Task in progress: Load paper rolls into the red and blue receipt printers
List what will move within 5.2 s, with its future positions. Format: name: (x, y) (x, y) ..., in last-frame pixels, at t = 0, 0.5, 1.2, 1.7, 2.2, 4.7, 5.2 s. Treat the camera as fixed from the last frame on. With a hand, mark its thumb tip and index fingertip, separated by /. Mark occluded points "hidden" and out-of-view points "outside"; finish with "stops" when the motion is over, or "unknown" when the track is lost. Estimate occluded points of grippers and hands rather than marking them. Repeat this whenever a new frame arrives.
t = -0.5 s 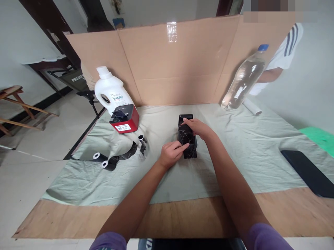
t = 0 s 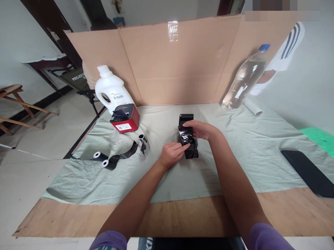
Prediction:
blue receipt printer: (188, 136) (188, 136) (188, 136) (188, 136) (187, 136) (249, 120) (245, 120)
left hand: (183, 148)/(190, 145) (182, 146)/(189, 143) (184, 146)/(190, 143) (184, 147)/(191, 144) (185, 148)/(190, 145) (213, 142)/(211, 129) (113, 116)/(115, 115)
right hand: (181, 125)/(185, 128) (183, 125)/(185, 125) (187, 127)/(187, 126) (188, 129)/(186, 127) (188, 122)/(191, 117) (265, 113)/(270, 108) (136, 125)/(140, 112)

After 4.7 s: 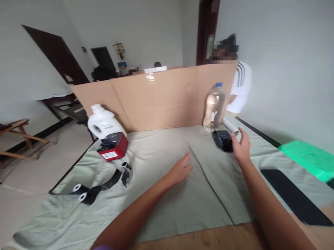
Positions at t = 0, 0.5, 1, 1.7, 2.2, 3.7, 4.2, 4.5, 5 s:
red receipt printer: (113, 147) (113, 146) (114, 146) (169, 159) (168, 161) (169, 161) (172, 161) (170, 153) (173, 156)
black and white paper roll: hidden hidden hidden hidden hidden (166, 156) (150, 152) (103, 158) (106, 159)
left hand: (190, 165)/(190, 152) (99, 145)/(101, 145) (102, 148)/(106, 142) (163, 173)/(154, 155) (161, 174)/(155, 160) (159, 176)/(159, 167) (161, 177)/(158, 165) (162, 177)/(160, 165) (162, 175)/(162, 165)
right hand: (231, 134)/(237, 129) (119, 153)/(125, 140) (108, 155)/(119, 135) (165, 175)/(177, 155) (165, 175)/(176, 157) (169, 156)/(166, 157) (151, 153)/(153, 153) (106, 161)/(104, 154) (107, 160)/(108, 157)

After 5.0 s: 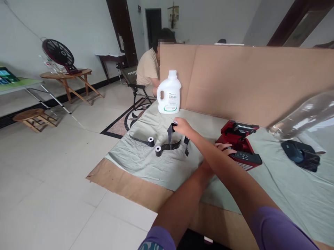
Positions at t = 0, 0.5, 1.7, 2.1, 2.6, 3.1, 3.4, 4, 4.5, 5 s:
red receipt printer: (241, 149) (240, 149) (237, 152) (234, 150) (234, 149) (236, 149) (233, 150) (233, 150) (231, 150) (233, 148)
black paper roll with white end: (158, 151) (158, 151) (240, 141) (236, 146) (238, 149) hidden hidden hidden hidden hidden
left hand: (235, 161)/(235, 152) (236, 162)/(236, 153) (235, 162)/(235, 149) (234, 165)/(244, 163) (233, 162)/(244, 160) (236, 164)/(249, 163) (231, 160)/(233, 144) (232, 160)/(234, 143) (231, 160)/(232, 143) (233, 157)/(230, 136)
right hand: (174, 127)/(173, 124) (173, 131)/(173, 126) (242, 140)/(236, 137) (241, 144)/(235, 142) (241, 141)/(242, 146) (255, 142)/(252, 138) (253, 151)/(250, 139) (256, 150)/(249, 142) (253, 151)/(247, 141) (241, 165)/(245, 147)

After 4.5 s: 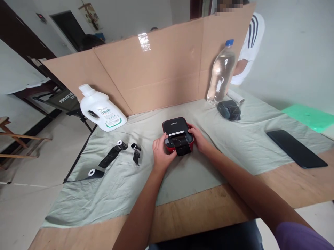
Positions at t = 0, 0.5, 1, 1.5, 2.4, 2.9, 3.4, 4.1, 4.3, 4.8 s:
blue receipt printer: (229, 110) (229, 110) (229, 110) (229, 110) (230, 112) (187, 143) (181, 146) stops
red receipt printer: (177, 135) (175, 134) (116, 121) (116, 130) stops
black and white paper roll: (122, 145) (122, 145) (122, 145) (122, 145) (124, 150) (122, 153) stops
left hand: (174, 148)/(166, 133) (170, 146)/(163, 127) (111, 129)/(108, 117) (111, 136)/(111, 131) (121, 150)/(121, 152) (125, 156)/(123, 145) (150, 149)/(151, 139) (170, 149)/(175, 144) stops
right hand: (188, 130)/(183, 122) (181, 148)/(179, 130) (117, 131)/(114, 114) (118, 137)/(116, 122) (221, 111)/(233, 98) (181, 146)/(186, 125) (173, 148)/(182, 131) (192, 128)/(191, 124) stops

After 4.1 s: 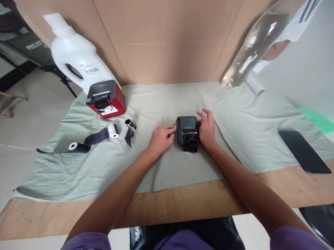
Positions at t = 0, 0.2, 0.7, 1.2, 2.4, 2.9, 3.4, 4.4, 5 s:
black paper roll with creased tail: hidden hidden hidden hidden (161, 97) (60, 141) (44, 147) (82, 151) (92, 150)
left hand: (172, 133)/(178, 129) (172, 133)/(178, 130) (173, 134)/(178, 130) (180, 134)/(178, 126) stops
right hand: (204, 114)/(201, 108) (204, 113)/(201, 109) (203, 113)/(201, 110) (211, 117)/(202, 117) (155, 98)/(160, 93) (51, 145)/(64, 141) (45, 145)/(61, 142) (62, 163)/(84, 145) (77, 169)/(96, 152)

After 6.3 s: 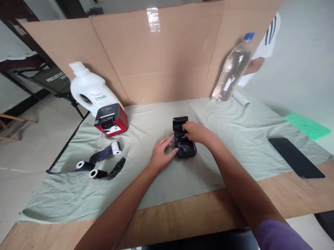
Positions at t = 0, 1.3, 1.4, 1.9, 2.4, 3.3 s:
blue receipt printer: (185, 143) (186, 144) (186, 144) (184, 144) (204, 127) (240, 110)
left hand: (176, 149)/(175, 135) (181, 146)/(179, 132) (181, 146)/(179, 132) (184, 160)/(177, 131) (208, 145)/(196, 119) (209, 146)/(207, 129)
right hand: (188, 134)/(184, 133) (189, 135)/(185, 128) (188, 135)/(185, 129) (193, 141)/(187, 135) (200, 138)/(206, 126) (234, 114)/(261, 107)

